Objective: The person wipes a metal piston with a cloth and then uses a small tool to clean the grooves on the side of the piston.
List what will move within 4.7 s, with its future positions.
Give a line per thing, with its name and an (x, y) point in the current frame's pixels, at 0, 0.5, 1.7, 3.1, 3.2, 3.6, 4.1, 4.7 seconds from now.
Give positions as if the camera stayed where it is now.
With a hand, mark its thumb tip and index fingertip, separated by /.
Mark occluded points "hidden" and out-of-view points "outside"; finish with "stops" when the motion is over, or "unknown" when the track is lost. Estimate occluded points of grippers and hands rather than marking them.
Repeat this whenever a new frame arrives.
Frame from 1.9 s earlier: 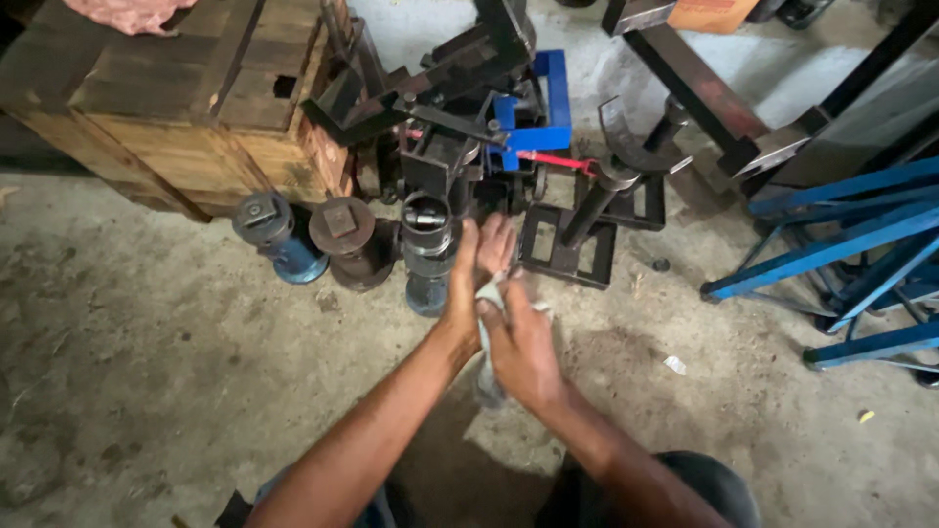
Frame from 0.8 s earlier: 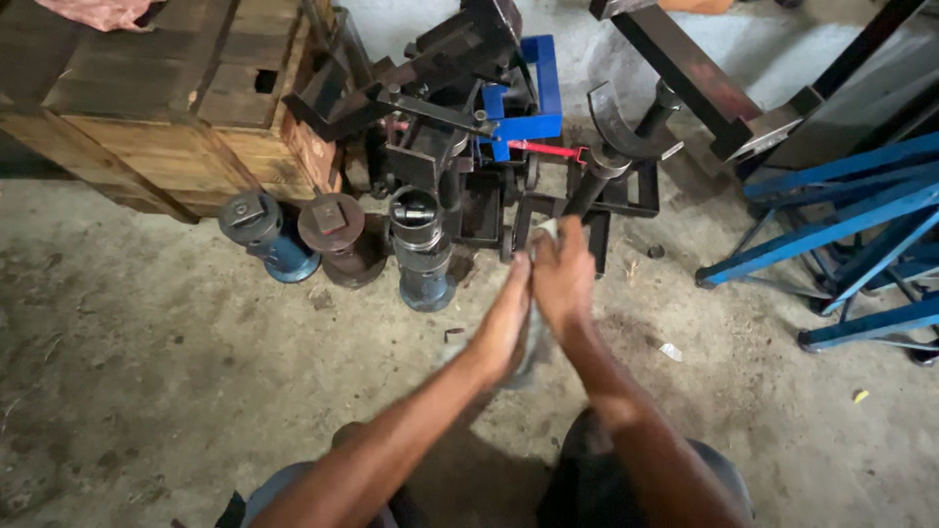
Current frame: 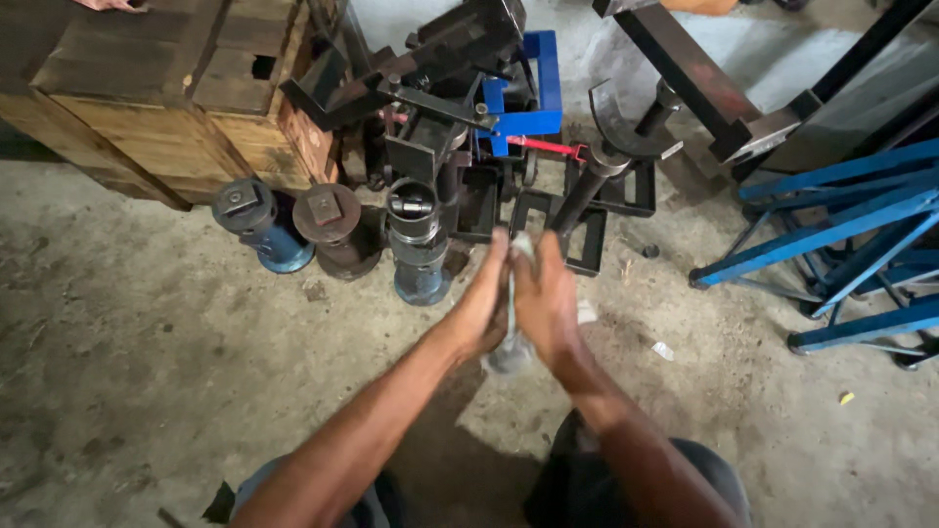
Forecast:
gray stained cloth: (511, 315) (510, 334) (488, 344) (524, 318) (514, 309) (492, 322) (492, 276) (500, 336)
left hand: (497, 235)/(542, 247) (501, 245)/(523, 253) (460, 208)/(507, 195) (440, 191)/(516, 189) (452, 196)/(517, 196) (440, 193)/(514, 195) (455, 200)/(530, 200) (459, 208)/(528, 218)
right hand: (520, 255)/(529, 248) (529, 250)/(537, 242) (506, 248)/(515, 244) (540, 247)/(530, 247) (509, 268)/(502, 262) (496, 291)/(484, 282) (483, 301)/(481, 280) (491, 318)/(483, 316)

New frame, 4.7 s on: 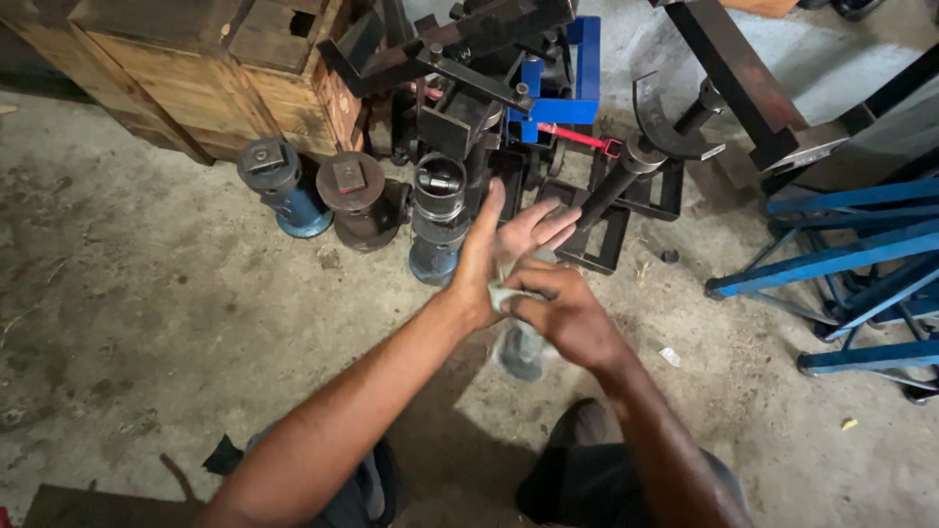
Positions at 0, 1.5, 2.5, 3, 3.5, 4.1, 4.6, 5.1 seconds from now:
gray stained cloth: (518, 323) (556, 246) (508, 279) (532, 298) (555, 285) (511, 282) (557, 271) (569, 300)
left hand: (491, 186)/(557, 204) (497, 187)/(539, 150) (568, 248)/(611, 219) (523, 218)/(585, 183) (504, 217)/(578, 183) (572, 268)/(621, 220) (517, 206)/(578, 166) (545, 244)/(623, 216)
right hand: (510, 303)/(503, 300) (579, 228)/(564, 218) (568, 239)/(552, 229) (544, 248)/(542, 216) (589, 234)/(567, 239) (544, 250)/(569, 214) (577, 236)/(585, 201) (632, 220)/(611, 210)

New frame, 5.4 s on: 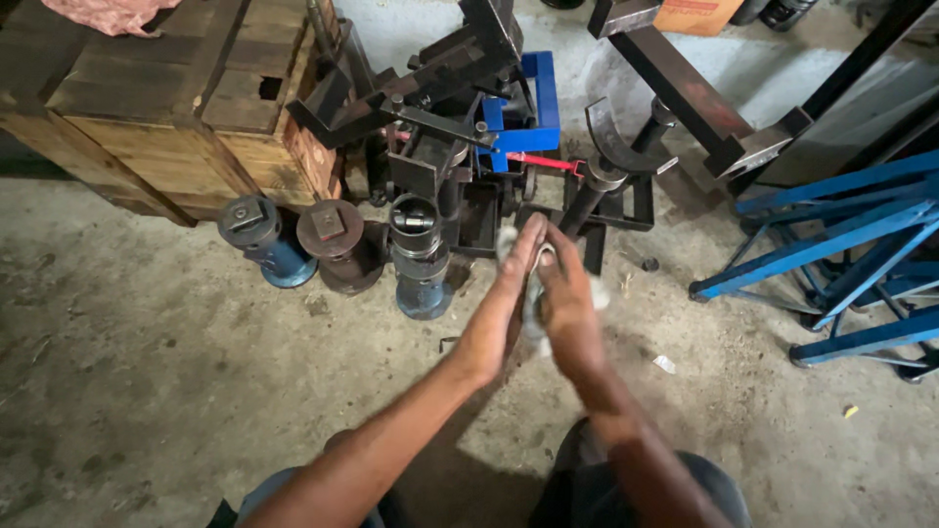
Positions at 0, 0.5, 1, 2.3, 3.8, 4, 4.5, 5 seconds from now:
gray stained cloth: (537, 290) (552, 287) (503, 301) (566, 296) (554, 276) (552, 277) (499, 279) (487, 263)
left hand: (508, 260)/(536, 220) (489, 261)/(531, 230) (573, 314)/(549, 247) (552, 290)/(594, 302) (507, 261)/(520, 259) (494, 251)/(517, 248) (489, 245)/(504, 241) (489, 239)/(493, 254)
right hand: (547, 267)/(548, 239) (598, 232)/(578, 216) (553, 254)/(548, 252) (588, 247)/(563, 241) (619, 228)/(598, 216) (620, 226)/(603, 219) (617, 226)/(563, 212) (562, 281)/(465, 256)

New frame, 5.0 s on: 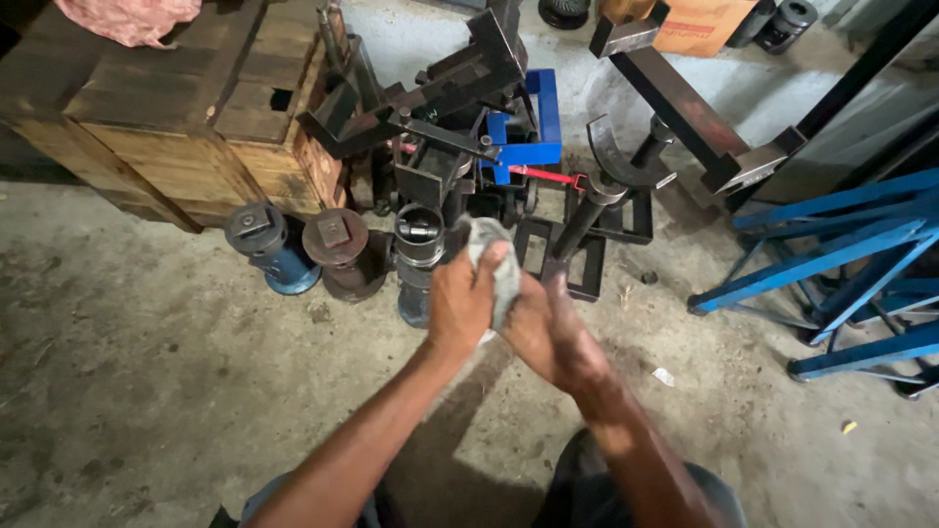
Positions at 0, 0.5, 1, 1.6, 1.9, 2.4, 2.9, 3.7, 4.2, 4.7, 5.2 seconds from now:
gray stained cloth: (496, 271) (495, 249) (502, 282) (493, 279) (486, 276) (510, 304) (506, 327) (592, 289) (573, 290) (568, 249) (547, 293)
metal piston: (418, 235) (418, 235) (418, 235) (418, 235) (418, 235) (418, 235) (418, 235) (418, 235) (428, 230) (542, 251) (543, 295)
left hand: (500, 248)/(502, 262) (542, 290)/(528, 292) (556, 302)/(538, 276) (540, 300)/(530, 276) (491, 259)/(484, 250) (495, 251)/(508, 255) (506, 265)/(512, 275) (451, 249)/(394, 204) (442, 242)/(390, 205) (533, 264)/(493, 201) (524, 303)/(479, 234)
right hand: (572, 289)/(477, 262) (609, 248)/(505, 260) (588, 249)/(504, 280) (594, 255)/(529, 254) (575, 266)/(513, 267) (564, 248)/(535, 240) (528, 328)/(504, 313) (621, 269)/(611, 258) (611, 262)/(597, 259) (553, 276)/(548, 266) (538, 310)/(523, 291)

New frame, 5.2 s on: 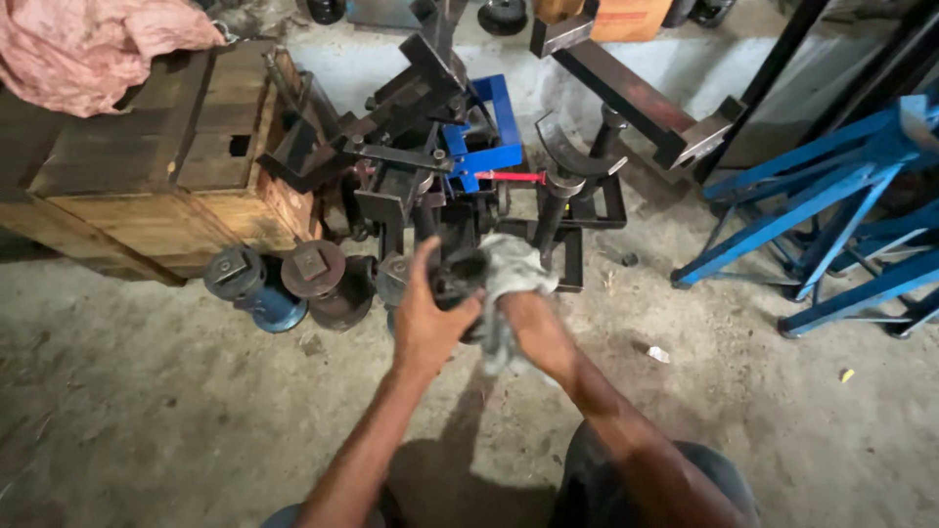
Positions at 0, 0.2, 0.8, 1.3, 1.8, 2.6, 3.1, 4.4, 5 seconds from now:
gray stained cloth: (514, 286) (497, 302) (506, 323) (496, 318) (498, 334) (518, 371) (532, 268) (525, 319) (515, 240)
metal piston: (464, 285) (453, 288) (440, 307) (428, 297) (436, 287) (485, 289) (386, 238) (462, 293) (381, 265)
left hand: (481, 297)/(432, 238) (478, 294)/(439, 236) (468, 284)/(442, 251) (466, 278)/(452, 256) (473, 275)/(444, 281) (458, 273)/(458, 282) (356, 237)/(381, 230) (504, 331)/(471, 256) (443, 269)/(381, 227)
right hand: (506, 303)/(491, 287) (498, 297)/(482, 280) (485, 286)/(475, 280) (476, 303)/(475, 283) (499, 284)/(475, 289) (499, 278)/(485, 277) (569, 221)/(524, 226) (514, 269)/(490, 281) (516, 257)/(483, 249)

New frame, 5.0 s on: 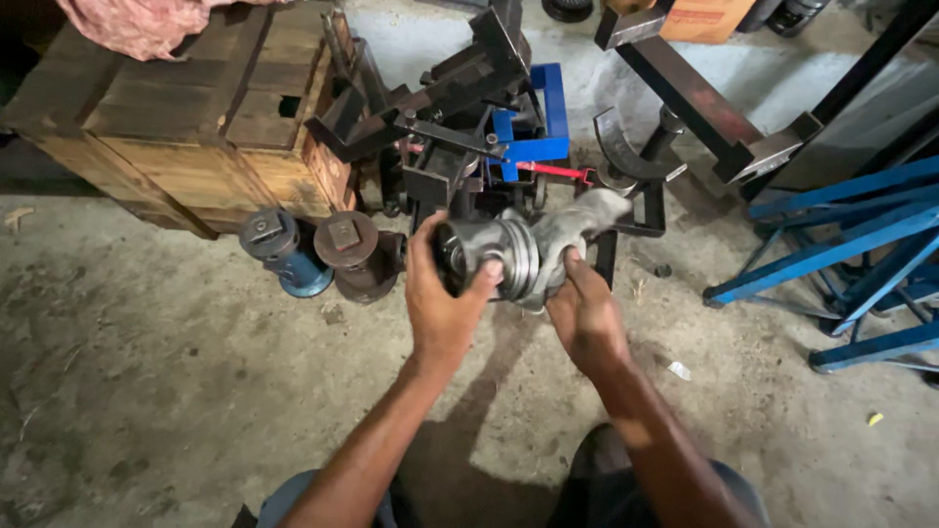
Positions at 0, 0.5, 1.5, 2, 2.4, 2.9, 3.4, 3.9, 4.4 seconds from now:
gray stained cloth: (569, 238) (564, 272) (530, 271) (531, 346) (562, 246) (560, 243) (565, 263) (567, 266) (531, 269)
metal piston: (489, 258) (503, 261) (488, 264) (532, 277) (540, 294) (525, 299) (509, 268) (528, 293) (494, 269)
left hand: (498, 261)/(438, 211) (491, 249)/(485, 244) (468, 266)/(502, 271) (491, 269)/(532, 274) (495, 262)/(537, 270) (490, 264)/(513, 274) (469, 242)/(510, 251) (500, 265)/(510, 264) (505, 257)/(461, 232)
right hand: (569, 255)/(534, 243) (531, 300)/(531, 295) (511, 287)/(499, 295) (563, 266)/(536, 264) (577, 258)/(551, 255) (562, 269)/(545, 265) (565, 273)/(542, 277) (574, 249)/(553, 256) (542, 282)/(530, 263)

